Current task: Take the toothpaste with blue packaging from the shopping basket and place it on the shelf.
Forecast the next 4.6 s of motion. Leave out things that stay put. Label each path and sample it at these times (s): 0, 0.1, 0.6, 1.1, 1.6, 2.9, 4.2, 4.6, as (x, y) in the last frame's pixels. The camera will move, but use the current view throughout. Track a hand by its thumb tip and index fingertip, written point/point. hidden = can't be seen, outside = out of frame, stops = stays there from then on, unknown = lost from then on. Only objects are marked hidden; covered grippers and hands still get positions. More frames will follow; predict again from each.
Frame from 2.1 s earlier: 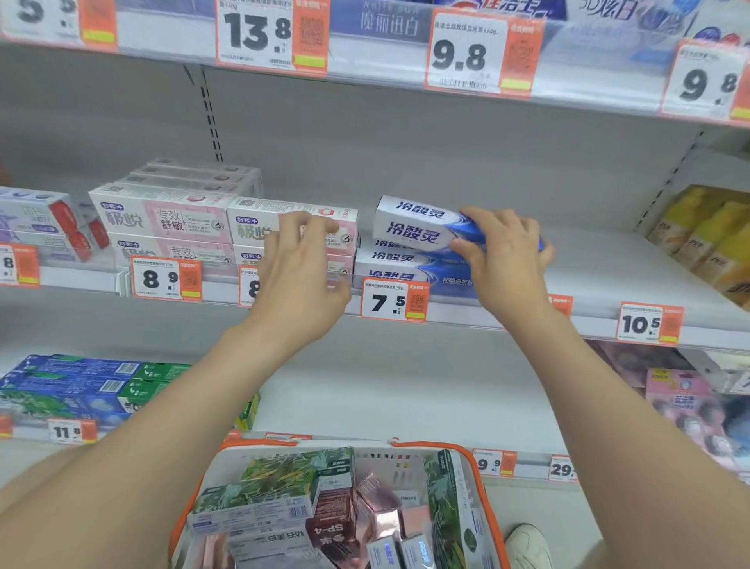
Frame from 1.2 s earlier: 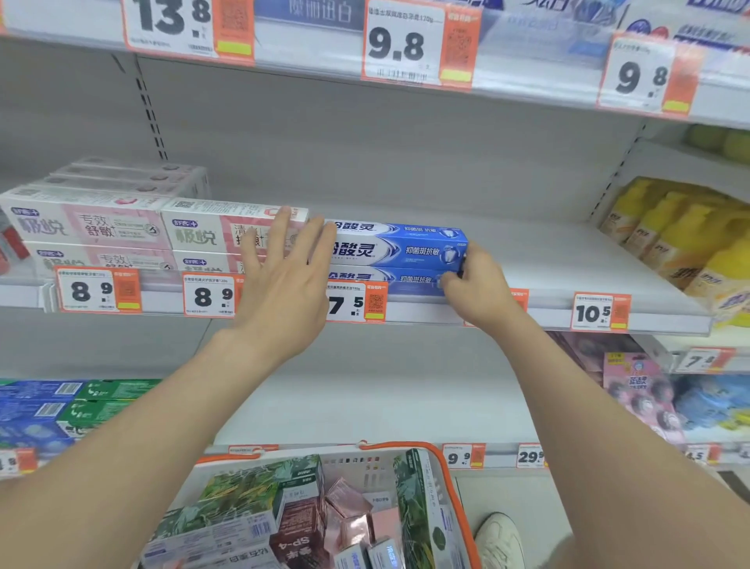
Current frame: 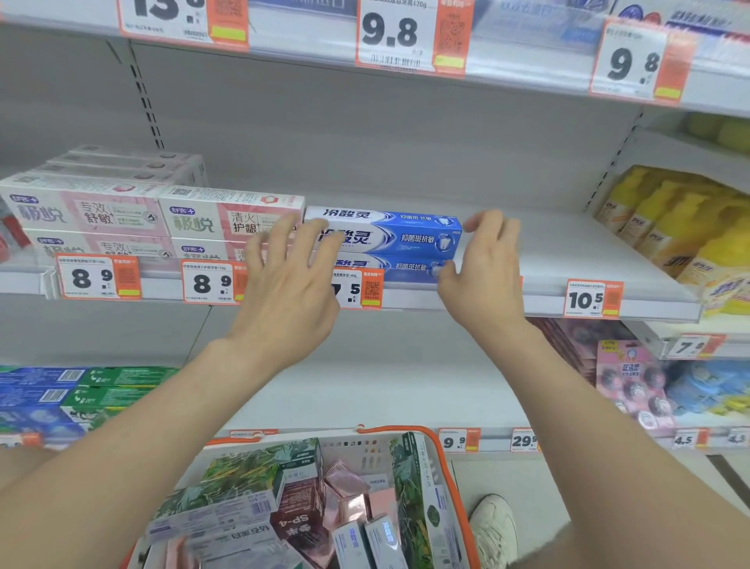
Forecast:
white toothpaste box with purple badge: (422, 499) (422, 499) (422, 499) (422, 499) (432, 521) (455, 364) (489, 369) (541, 243)
white toothpaste box with purple badge: (211, 507) (211, 507) (211, 507) (211, 507) (211, 507) (211, 507) (365, 470) (398, 385)
left hand: (319, 290)/(330, 239) (340, 324)/(342, 291) (323, 469)/(327, 463) (346, 537)/(353, 518) (403, 525)/(396, 494) (416, 383)/(433, 382) (396, 481)/(386, 451) (448, 362)/(434, 337)
right hand: (456, 266)/(467, 233) (432, 290)/(422, 269) (399, 483)/(401, 488) (438, 496)/(401, 483) (443, 499)/(424, 490) (469, 288)/(482, 276) (497, 371)/(491, 348) (556, 256)/(555, 227)

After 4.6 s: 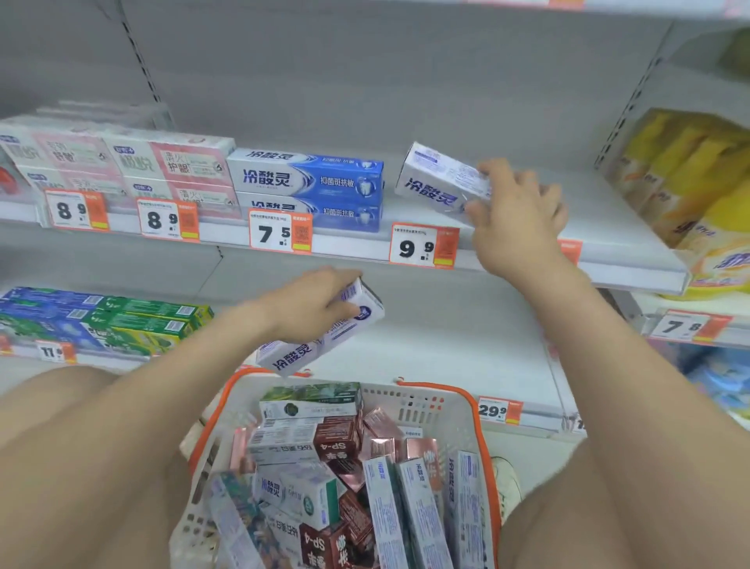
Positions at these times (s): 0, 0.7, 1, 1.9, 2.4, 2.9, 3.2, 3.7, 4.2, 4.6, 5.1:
white toothpaste box with purple badge: (466, 190) (444, 211) stops
white toothpaste box with purple badge: (322, 328) (345, 290) (365, 282) (476, 134) (442, 182) (440, 192) stops
white toothpaste box with green badge: (425, 516) (425, 516) (425, 516) (425, 516) (425, 516) (425, 516) (425, 516) (425, 516) (425, 516) (440, 522) (436, 375)
white toothpaste box with green badge: (386, 514) (386, 514) (386, 514) (386, 514) (386, 514) (386, 514) (386, 514) (386, 514) (386, 514) (407, 497) (397, 332)
left hand: (355, 307)/(354, 284) (388, 240)/(391, 243) (405, 228)/(391, 228) (368, 183)/(360, 144) (365, 221)/(364, 175) (366, 227)/(363, 178) (369, 230)/(364, 176) (375, 344)/(371, 332) (338, 497)/(353, 473) (356, 424)/(358, 421) (390, 333)/(407, 325)
right hand: (475, 204)/(480, 172) (456, 209)/(444, 185) (407, 263)/(387, 225) (487, 158)/(494, 122) (452, 182)/(441, 161) (457, 179)/(449, 173) (470, 188)/(464, 181) (417, 327)/(403, 338) (366, 558)/(401, 458) (394, 498)/(402, 437) (413, 315)/(424, 279)

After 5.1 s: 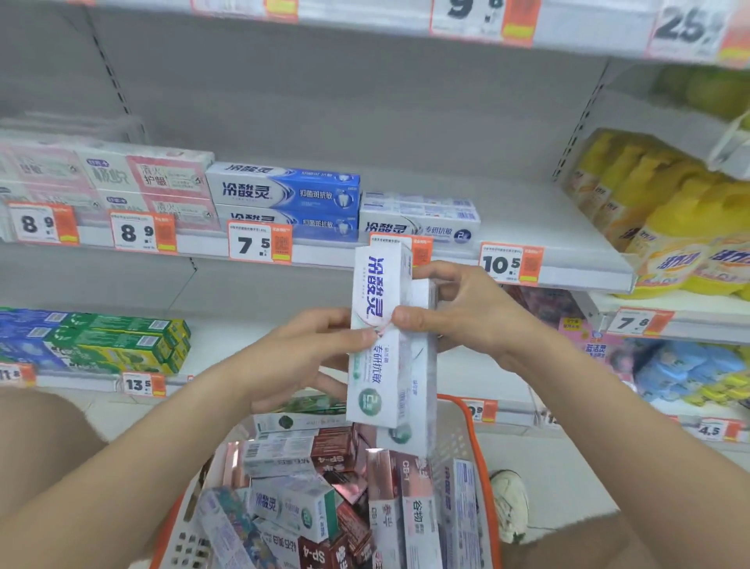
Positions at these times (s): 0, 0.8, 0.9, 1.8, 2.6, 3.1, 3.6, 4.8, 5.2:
white toothpaste box with green badge: (416, 370) (529, 237) (550, 218) (544, 238) stops
white toothpaste box with green badge: (379, 334) (399, 297) (419, 292) (486, 196) (568, 153) (541, 215) stops
white toothpaste box with purple badge: (463, 510) (463, 510) (463, 510) (463, 510) (463, 510) (463, 510) (463, 510) (463, 510) (463, 550)
left hand: (372, 336)/(387, 328) (397, 295)/(395, 283) (413, 293)/(411, 278) (483, 188)/(477, 177) (529, 218)/(514, 211) (500, 242)/(493, 189) (486, 248)/(451, 211) (314, 475)/(332, 475) (301, 500)/(322, 494)
right hand: (393, 318)/(402, 284) (545, 194)/(578, 174) (546, 188)/(562, 160) (567, 187)/(550, 154) (582, 173)/(582, 138) (542, 210)/(525, 207) (552, 209)/(547, 207) (445, 468)/(438, 466) (471, 524)/(444, 463)

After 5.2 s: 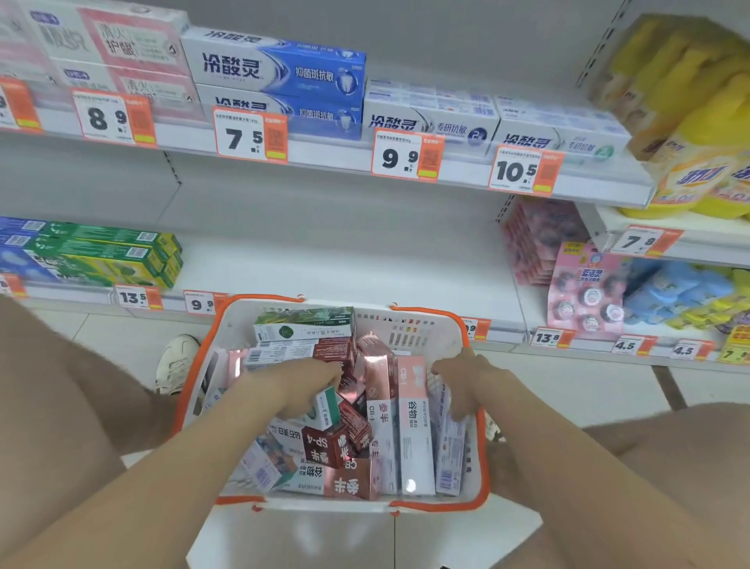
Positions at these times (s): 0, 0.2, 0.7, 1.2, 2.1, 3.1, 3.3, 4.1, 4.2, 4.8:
white toothpaste box with purple badge: (451, 440) (441, 410) (416, 291) (441, 239) (443, 78) (453, 61) (453, 61) (450, 33) (451, 2) (434, 79)
white toothpaste box with green badge: (299, 408) (318, 382) (371, 328) (401, 280) (378, 202) (458, 131) (498, 123) (580, 55) (573, 68) (553, 97)
left hand: (304, 396)/(323, 391) (344, 366)/(350, 349) (377, 255)/(372, 261) (401, 193)/(377, 201) (387, 131)/(369, 137) (429, 152)/(436, 127) (494, 118)/(489, 95) (434, 37)/(450, 7) (420, 17)/outside (427, 73)/(429, 84)
right hand: (461, 419)/(438, 370) (436, 400)/(425, 355) (429, 203)/(416, 199) (412, 177)/(442, 149) (405, 67)/(381, 21) (518, 101)/outside (513, 141)/(499, 76) (573, 90)/(568, 31) (570, 101)/(560, 46) (538, 94)/(527, 84)

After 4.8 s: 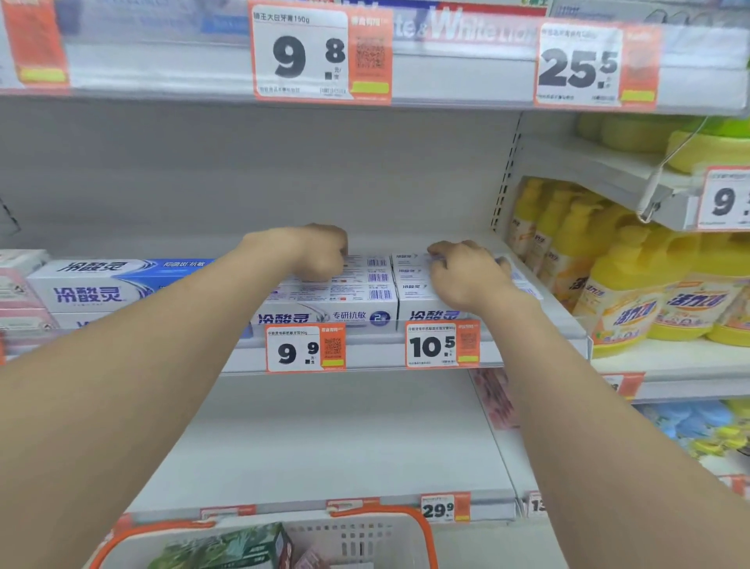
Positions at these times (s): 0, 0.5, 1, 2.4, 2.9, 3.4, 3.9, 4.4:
white toothpaste box with purple badge: (220, 548) (220, 548) (220, 548) (248, 514) (291, 495) (268, 448) (271, 385) (341, 268)
white toothpaste box with green badge: outside outside outside outside outside outside (97, 537) (130, 474)
left hand: (324, 256)/(331, 262) (372, 277)/(369, 282) (194, 526)/(220, 535) outside outside (190, 455)/(207, 390) (184, 363)/(202, 359) (190, 365)/(186, 366)
right hand: (440, 261)/(430, 249) (426, 273)/(432, 284) (255, 526)/(263, 545) (240, 493)/(269, 515) (235, 416)/(307, 432) (203, 437)/(224, 384) (240, 411)/(258, 373) (333, 280)/(320, 242)

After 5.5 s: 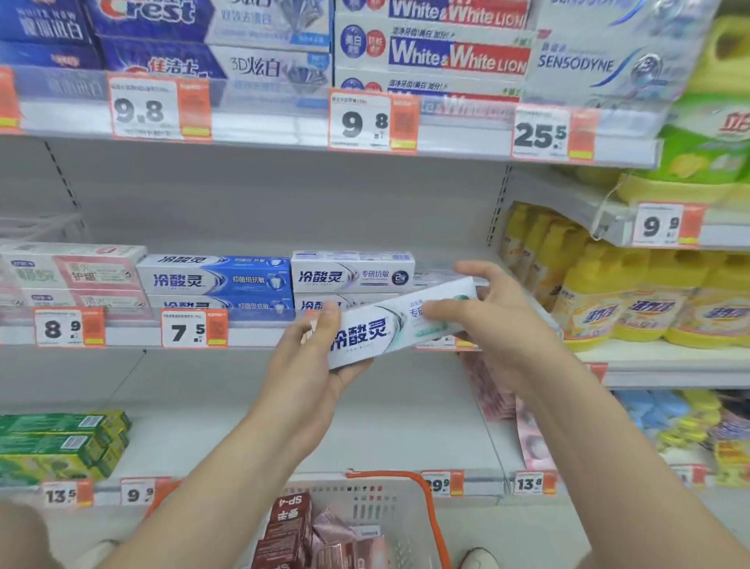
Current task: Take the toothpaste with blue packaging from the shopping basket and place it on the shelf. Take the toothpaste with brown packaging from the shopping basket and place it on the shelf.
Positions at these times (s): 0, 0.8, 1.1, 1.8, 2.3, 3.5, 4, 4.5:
white toothpaste box with green badge: (393, 323) (495, 267) (474, 276) stops
brown and white SP-4 toothpaste box: hidden hidden hidden hidden hidden outside outside (254, 467)
brown and white SP-4 toothpaste box: outside outside outside outside outside outside (324, 530) (349, 427)
left hand: (332, 305)/(345, 316) (405, 274)/(406, 235) (372, 287)/(393, 249) (369, 287)/(394, 249) (353, 405)/(361, 398) outside (292, 534)/(304, 503) (284, 377)/(281, 382)
right hand: (420, 311)/(447, 267) (495, 268)/(487, 241) (476, 272)/(465, 247) (480, 284)/(470, 252) (380, 426)/(370, 417) outside (315, 492)/(341, 505) (339, 357)/(354, 354)

